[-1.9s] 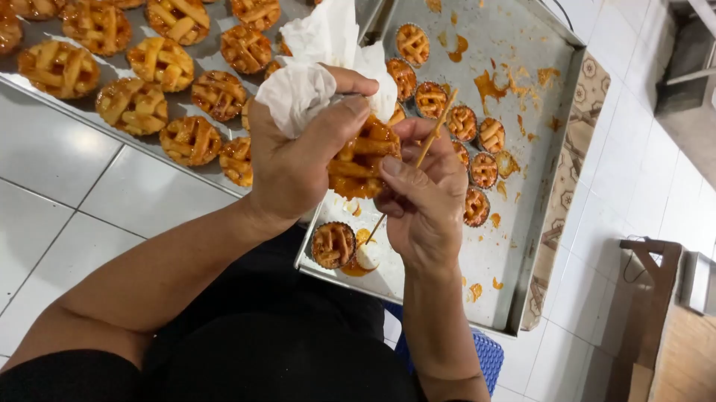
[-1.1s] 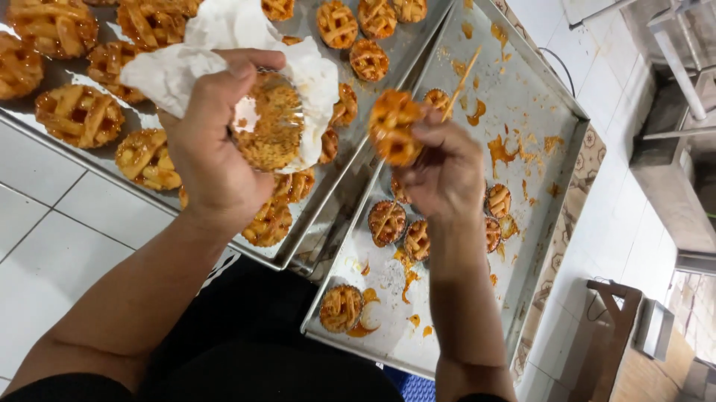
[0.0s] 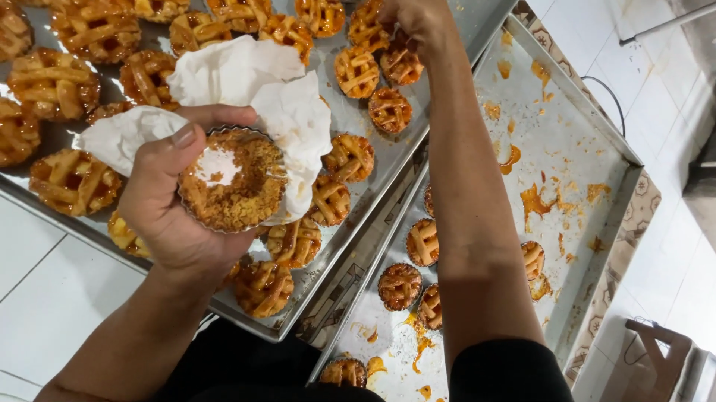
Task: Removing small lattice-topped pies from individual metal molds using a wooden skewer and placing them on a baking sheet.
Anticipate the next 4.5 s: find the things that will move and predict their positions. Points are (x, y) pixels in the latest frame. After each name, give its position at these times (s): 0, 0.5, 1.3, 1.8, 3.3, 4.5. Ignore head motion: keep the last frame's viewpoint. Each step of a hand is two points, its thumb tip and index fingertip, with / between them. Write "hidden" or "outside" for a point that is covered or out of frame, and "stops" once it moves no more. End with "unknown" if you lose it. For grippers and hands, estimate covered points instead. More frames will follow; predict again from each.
wooden skewer: hidden hidden (424, 78) (412, 102) (442, 81) (469, 54)
white paper tissue: (233, 106) (216, 115) (97, 117) (85, 125) (75, 115) (102, 121)
small lattice pie: (370, 26) (347, 30) stops
fluted metal mold with crumbs: (232, 179) (211, 178) (76, 195) (54, 210) (45, 200) (73, 200)
small lattice pie: (403, 64) (403, 64) (403, 64) (403, 64) (400, 78) (396, 87)
left hand: (265, 181)/(204, 138) (200, 159)/(193, 138) outside/(55, 137) outside/(36, 144) (107, 191)/outside (5, 160)/(56, 146)
right hand: (388, 26)/(395, 18) (378, 22)/(372, 6) (409, 90)/(414, 91) (368, 114)/(386, 105) (389, 74)/(409, 77) (426, 33)/(438, 34)

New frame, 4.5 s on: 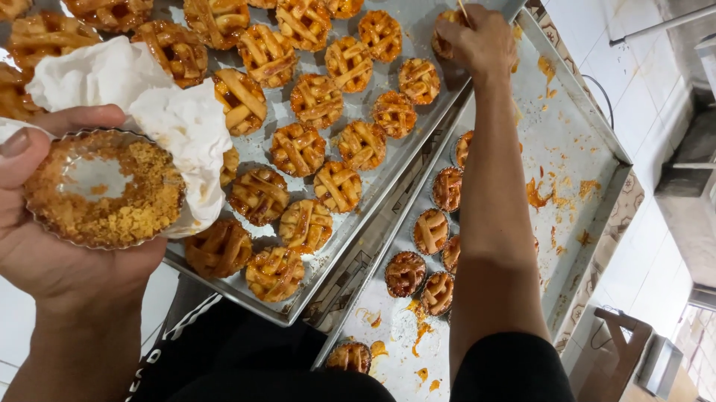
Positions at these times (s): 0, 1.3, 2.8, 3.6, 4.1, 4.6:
wooden skewer: (483, 50) (448, 20) hidden outside outside outside
white paper tissue: (134, 106) (241, 167) outside outside outside (467, 370)
fluted metal mold with crumbs: (104, 188) (212, 225) outside outside outside (477, 385)
left hand: (36, 144)/(87, 131) (169, 177)/(227, 169) (460, 388)/(456, 371) outside outside (507, 371)/(482, 354)
right hand: (443, 26)/(453, 28) (355, 56)/(365, 42) outside outside outside outside

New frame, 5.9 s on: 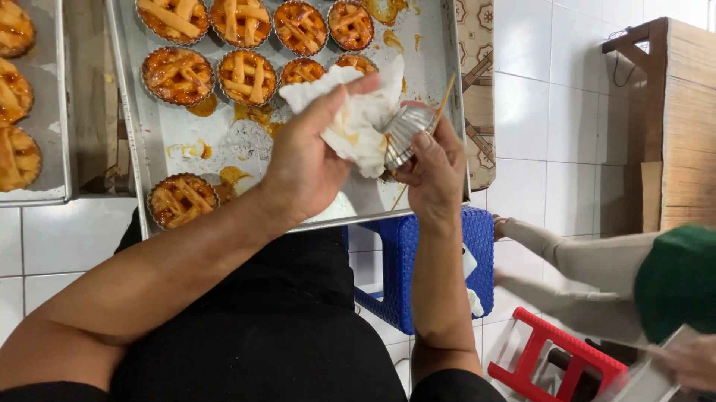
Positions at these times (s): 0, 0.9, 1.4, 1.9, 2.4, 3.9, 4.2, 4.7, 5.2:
wooden skewer: (425, 141) (426, 136) (426, 134) (287, 130) (357, 161) (400, 209) (396, 208) (422, 213) (405, 211)
white paper tissue: (349, 109) (297, 112) (273, 125) (234, 101) (223, 98) (240, 135) (241, 141) (252, 146) (258, 155)
fluted metal mold with crumbs: (407, 132) (435, 102) stops
lattice pie in metal mold: (392, 171) (401, 154) (406, 147) (260, 135) (220, 143) (229, 178) (243, 186) (247, 191) (260, 199)
left hand: (337, 91)/(380, 80) (281, 104)/(285, 64) (280, 143)/(248, 54) (220, 90)/(265, 91) (155, 85)/(210, 84) (204, 127)/(244, 126) (228, 186)/(223, 125) (219, 135)/(259, 143) (217, 187)/(208, 107)
right hand: (419, 136)/(407, 107) (386, 151)/(424, 125) (380, 157)/(398, 131) (242, 159)/(275, 96) (345, 154)/(336, 151) (362, 192)/(338, 190) (359, 190)/(336, 182) (376, 189)/(356, 198) (368, 190)/(346, 192)

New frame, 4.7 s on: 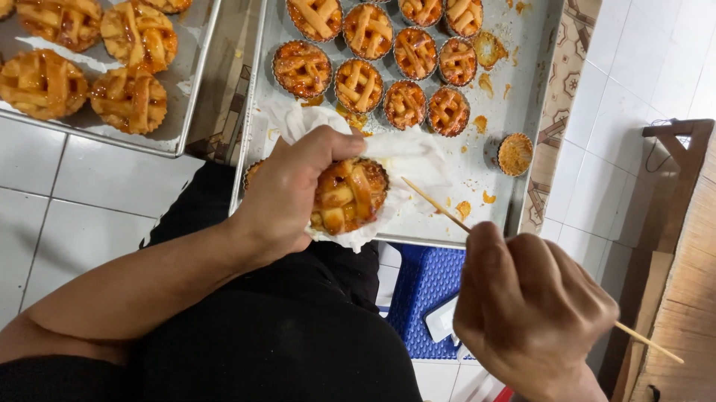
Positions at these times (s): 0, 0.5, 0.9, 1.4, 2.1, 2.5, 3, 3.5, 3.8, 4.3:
wooden skewer: (540, 269) (529, 264) (525, 263) (543, 274) (549, 265) (520, 245) (539, 238) (544, 281) (548, 286) (464, 202)
white paper tissue: (369, 156) (370, 165) (370, 166) (377, 178) (380, 167) (380, 177) (387, 185) (372, 124) (373, 118) (372, 126)
lattice pie in metal mold: (349, 194) (355, 204) (357, 205) (358, 212) (363, 206) (363, 216) (365, 217) (350, 177) (343, 172) (345, 183)
left hand: (351, 141)/(370, 153) (318, 182)/(345, 112) (333, 172)/(352, 111) (321, 188)/(363, 119) (330, 174)/(361, 113) (365, 140)/(380, 135) (398, 163)/(405, 172) (337, 105)/(358, 105) (337, 97)/(343, 92) (335, 104)/(353, 105)
right hand: (495, 233)/(472, 235) (492, 233)/(471, 230) (488, 234)/(470, 221) (508, 246)/(477, 245) (507, 225)/(477, 232) (484, 235)/(447, 223) (496, 203)/(461, 206) (488, 237)/(473, 247) (488, 239)/(476, 242) (412, 205)/(437, 173)

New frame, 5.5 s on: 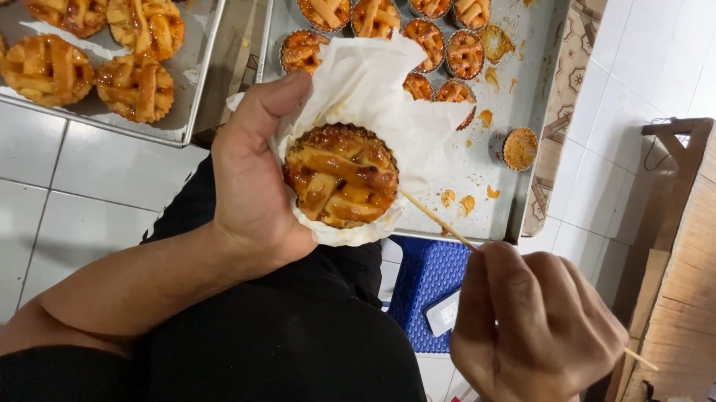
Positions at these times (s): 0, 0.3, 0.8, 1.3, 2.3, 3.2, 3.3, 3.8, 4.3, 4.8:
wooden skewer: (528, 280) (529, 285) (535, 290) (547, 296) (553, 310) (539, 302) (537, 294) (531, 305) (526, 254) (473, 273)
white paper tissue: (364, 109) (362, 110) (377, 126) (383, 130) (382, 112) (383, 119) (375, 108) (373, 102) (379, 110) (353, 88)
lattice pie in metal mold: (341, 175) (339, 177) (348, 188) (344, 187) (348, 168) (349, 173) (345, 161) (345, 160) (366, 167) (374, 139)
left hand: (300, 83)/(330, 80) (294, 86)/(318, 80) (322, 108)/(339, 100) (329, 113)/(344, 109) (332, 93)/(330, 107) (349, 108)/(347, 114) (338, 97)/(330, 109) (337, 100)/(338, 111) (337, 104)/(373, 111) (340, 145)/(348, 137)
right hand: (481, 246)/(484, 257) (480, 247)/(483, 260) (469, 235)/(462, 257) (513, 250)/(500, 272) (519, 264)/(493, 296) (446, 237)/(442, 255) (479, 242)/(461, 272) (489, 266)/(462, 287) (497, 212)/(467, 244) (419, 251)/(423, 221)

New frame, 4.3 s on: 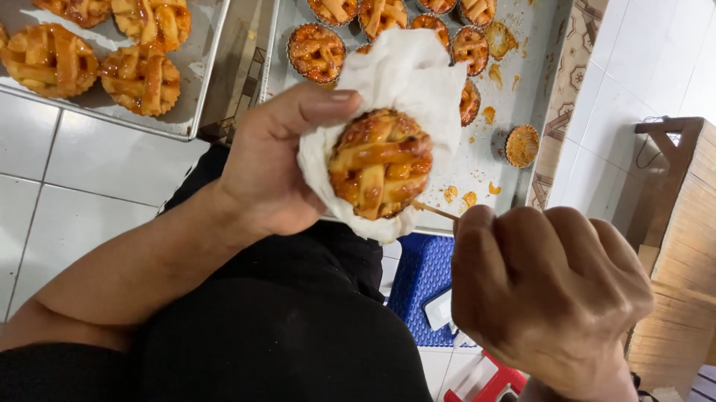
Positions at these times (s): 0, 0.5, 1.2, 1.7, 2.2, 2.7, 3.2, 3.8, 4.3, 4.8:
wooden skewer: (537, 250) (485, 269) (451, 238) (451, 270) (517, 287) (539, 269) (554, 297) (541, 276) (542, 283) (536, 278)
white paper tissue: (394, 106) (370, 83) (380, 94) (364, 85) (376, 93) (369, 97) (375, 95) (384, 93) (373, 79) (372, 79)
lattice pie in metal mold: (380, 163) (390, 135) (404, 155) (394, 145) (401, 160) (397, 162) (380, 160) (382, 164) (378, 146) (377, 151)
left hand: (353, 100)/(387, 107) (355, 141)/(363, 133) (366, 211)/(416, 99) (383, 206)/(415, 120) (380, 222)/(419, 104) (388, 208)/(388, 126) (353, 193)/(355, 95) (367, 110)/(396, 131) (343, 98)/(371, 87) (361, 98)/(399, 109)
right hand: (508, 209)/(478, 241) (429, 248)/(436, 218) (417, 224)/(439, 205) (404, 275)/(426, 245) (485, 289)/(501, 254) (498, 271)/(519, 245) (485, 248)/(486, 252) (448, 217)/(447, 242) (525, 262)/(480, 274) (478, 224)/(471, 262)

